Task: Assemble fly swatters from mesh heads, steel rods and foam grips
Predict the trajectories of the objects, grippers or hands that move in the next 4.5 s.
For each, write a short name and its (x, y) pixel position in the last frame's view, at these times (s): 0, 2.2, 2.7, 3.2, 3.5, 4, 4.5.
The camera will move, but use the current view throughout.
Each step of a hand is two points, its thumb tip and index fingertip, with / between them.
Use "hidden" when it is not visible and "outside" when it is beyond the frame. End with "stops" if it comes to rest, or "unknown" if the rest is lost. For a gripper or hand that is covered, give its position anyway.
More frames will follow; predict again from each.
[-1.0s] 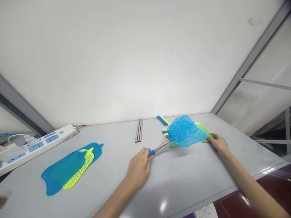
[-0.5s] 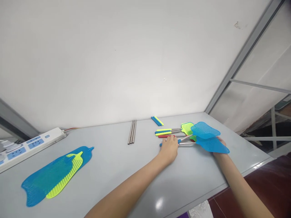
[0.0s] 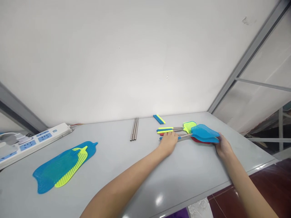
pair of blue fly swatters: (194, 136) (185, 145) stops
left hand: (173, 140)/(176, 137) (133, 157)/(133, 149) (130, 156)/(133, 150) (131, 154)/(133, 145) (133, 155)/(134, 143) (133, 152)/(132, 143) (127, 150)/(128, 145)

